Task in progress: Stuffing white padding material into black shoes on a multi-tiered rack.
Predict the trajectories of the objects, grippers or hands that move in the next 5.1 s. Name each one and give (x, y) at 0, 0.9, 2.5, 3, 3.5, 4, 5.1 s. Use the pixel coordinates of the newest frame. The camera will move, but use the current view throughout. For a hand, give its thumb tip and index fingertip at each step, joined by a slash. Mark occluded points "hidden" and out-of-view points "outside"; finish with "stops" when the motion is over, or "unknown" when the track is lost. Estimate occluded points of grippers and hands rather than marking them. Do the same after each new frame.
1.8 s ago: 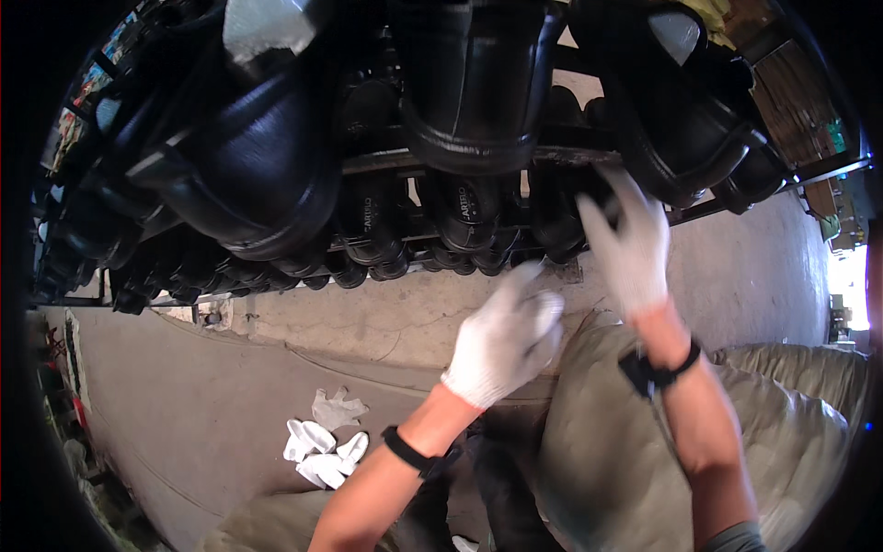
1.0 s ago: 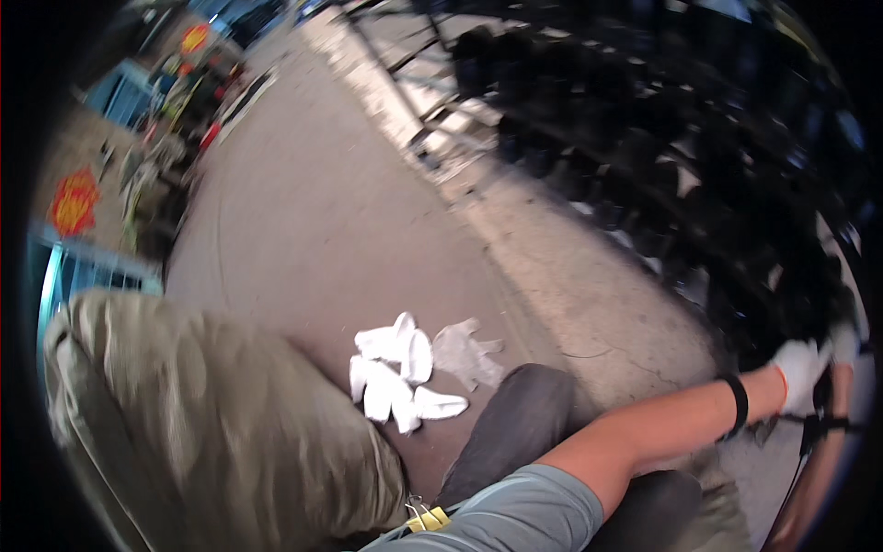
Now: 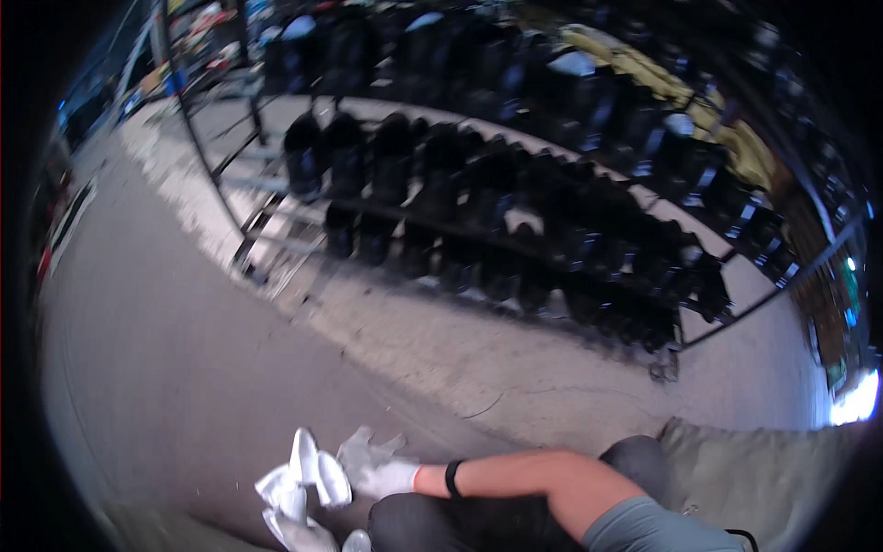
white shoe padding insert: (281, 529) (581, 330) hidden hidden hidden hidden hidden
white shoe padding insert: (333, 479) (569, 235) hidden hidden hidden hidden hidden
white shoe padding insert: hidden hidden (321, 493) (388, 205) (361, 170) hidden (351, 166)
white shoe padding insert: hidden hidden (334, 517) (334, 293) (376, 227) (279, 157) (260, 168)
left hand: (286, 534)/(262, 523) (571, 301)/(565, 269) (344, 511)/(323, 507) (341, 302)/(333, 273) (368, 236)/(360, 233) (267, 168)/(263, 183) outside
right hand: (358, 509)/(348, 497) (576, 237)/(570, 226) (300, 505)/(294, 501) (415, 193)/(413, 190) (355, 157)/(354, 154) (291, 163)/(294, 170) (269, 527)/(266, 520)

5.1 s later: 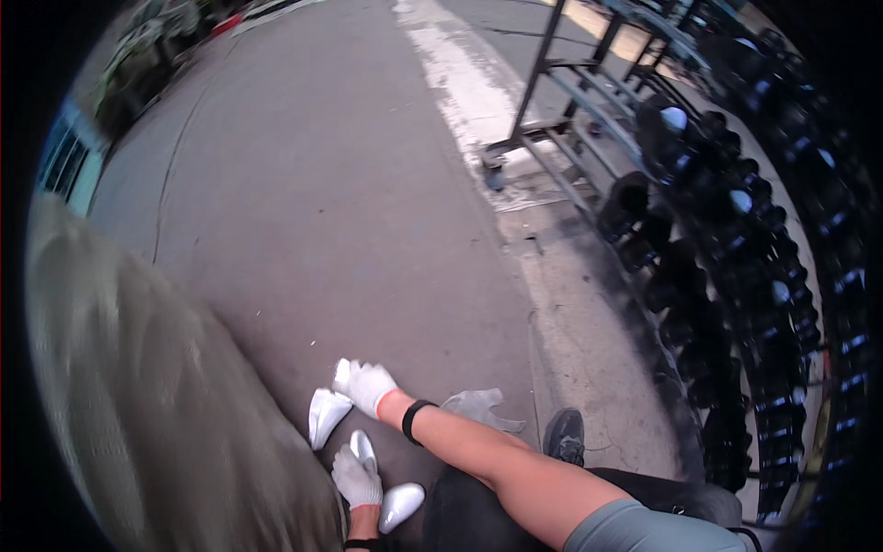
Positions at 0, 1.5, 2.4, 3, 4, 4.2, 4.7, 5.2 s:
white shoe padding insert: (344, 375) hidden (656, 204) (656, 204) (656, 204) (656, 204) hidden hidden
white shoe padding insert: (363, 450) (622, 251) hidden (687, 272) (703, 283) (703, 283) hidden hidden
white shoe padding insert: (326, 414) (326, 414) (326, 414) (326, 414) (581, 422) (695, 441) (695, 407) (769, 458)
white shoe padding insert: (402, 505) (402, 505) (402, 505) hidden (626, 363) (691, 404) (746, 349) hidden
left hand: (368, 463)/(350, 449) (614, 236)/(601, 233) (703, 298)/(702, 291) (596, 376)/(611, 348) (572, 382)/(573, 374) (686, 401)/(678, 402) (685, 401)/(687, 382) (739, 436)/(725, 437)
right hand: (348, 391)/(349, 381) (645, 245)/(647, 231) (715, 254)/(714, 237) (675, 287)/(677, 266) (589, 416)/(604, 354) (680, 429)/(698, 400) (721, 345)/(731, 332) (728, 462)/(740, 457)

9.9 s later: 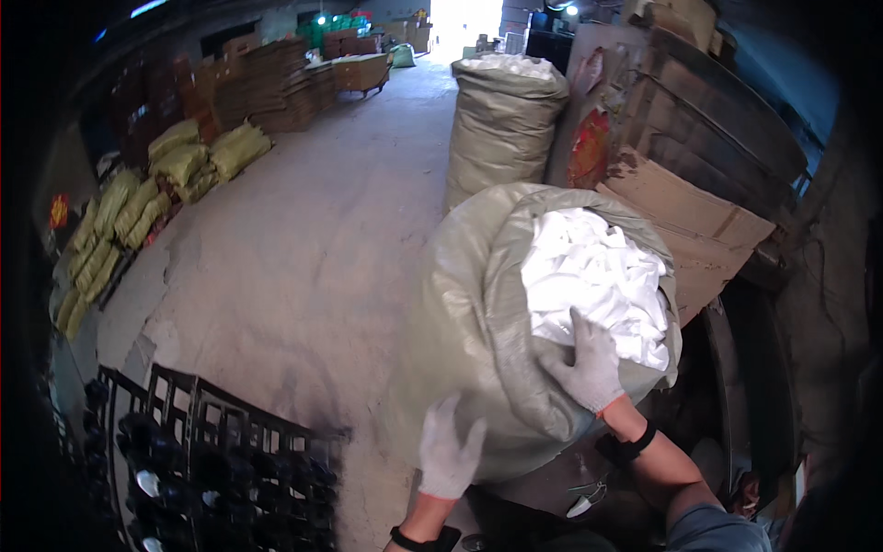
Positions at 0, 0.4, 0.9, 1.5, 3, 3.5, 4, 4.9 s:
large green woven sack of white padding: (531, 324) (540, 310) (540, 331) (562, 346) (561, 348) (580, 331) stops
left hand: (479, 425)/(453, 398) (403, 336)/(404, 325) (344, 339)/(363, 337) (353, 404)/(371, 397) (425, 288)/(424, 284) (502, 412)/(473, 401) (426, 424)/(402, 405) (301, 431)/(299, 400)
right hand: (542, 367)/(563, 333) (576, 391)/(581, 359) (696, 345)/(688, 340) (717, 368)/(712, 357) (599, 213)/(595, 211) (701, 379)/(726, 348) (719, 379)/(736, 360) (333, 405)/(275, 380)

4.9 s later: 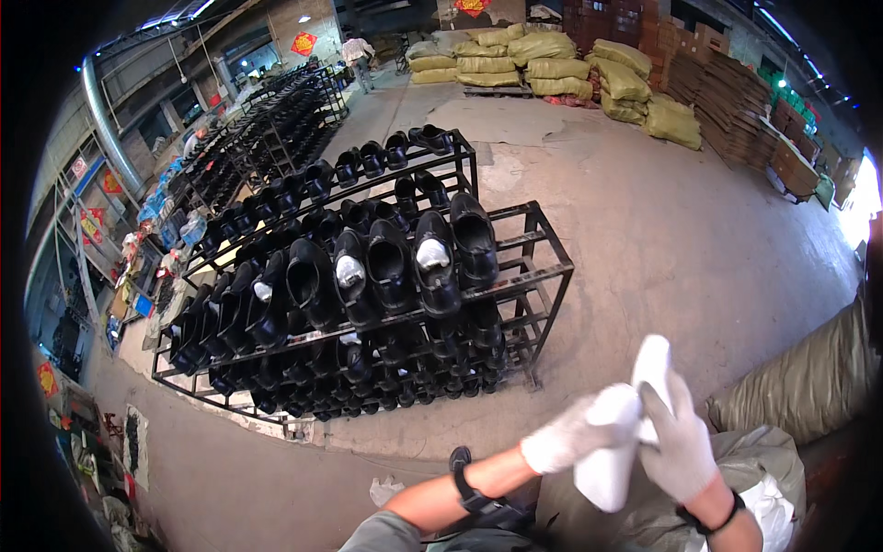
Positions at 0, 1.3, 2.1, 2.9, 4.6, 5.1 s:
black wheeled rack of black shoes: (379, 324) (379, 324) (379, 324) (407, 327) (442, 324) (442, 324)
white shoe padding insert: (651, 379) (427, 275) stops
white shoe padding insert: (608, 448) (382, 256) (571, 245) stops
left hand: (628, 435)/(642, 410) (412, 290)/(413, 285) (351, 360)/(341, 348) (352, 340)/(355, 334) outside/(706, 546) (598, 511)/(629, 481)
right hand: (649, 441)/(654, 385) (393, 265)/(382, 242) (513, 237)/(523, 203) (603, 272)/(602, 267) unknown

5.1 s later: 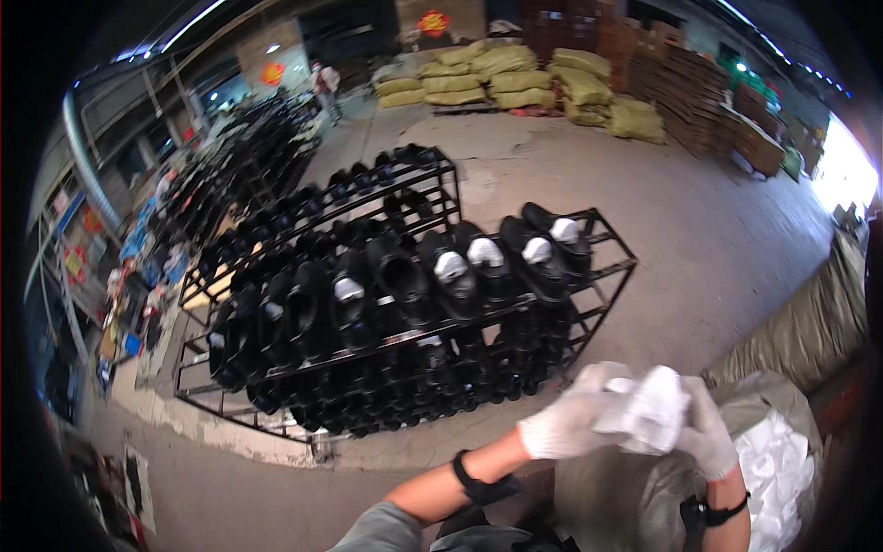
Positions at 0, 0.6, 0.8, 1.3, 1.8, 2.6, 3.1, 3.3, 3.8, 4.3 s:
white shoe padding insert: (665, 403) (401, 266) hidden hidden hidden hidden (367, 290) (367, 290) (367, 290) hidden
white shoe padding insert: (628, 414) (441, 352) (381, 354) (278, 305) hidden hidden (283, 311) stops
white shoe padding insert: hidden hidden hidden hidden hidden hidden (709, 415) (471, 385) (242, 323) (251, 321)
white shoe padding insert: hidden hidden hidden hidden hidden hidden (691, 417) (433, 417) (262, 384) (291, 406)
left hand: (625, 440)/(644, 405) (413, 367)/(412, 360) (361, 368)/(361, 354) (312, 349)/(308, 346) (295, 347)/(285, 332) (702, 462)/(708, 451) (689, 414)/(687, 385) (431, 406)/(432, 369) (261, 381)/(254, 377) (276, 409)/(285, 404)
right hand: (672, 419)/(675, 385) (402, 278)/(388, 264) (363, 306)/(345, 276) (282, 317)/(279, 304) (286, 327)/(283, 309) (711, 529)/(723, 516) (674, 441)/(691, 398) (479, 417)/(482, 367) (242, 324)/(240, 314) (294, 412)/(296, 391)

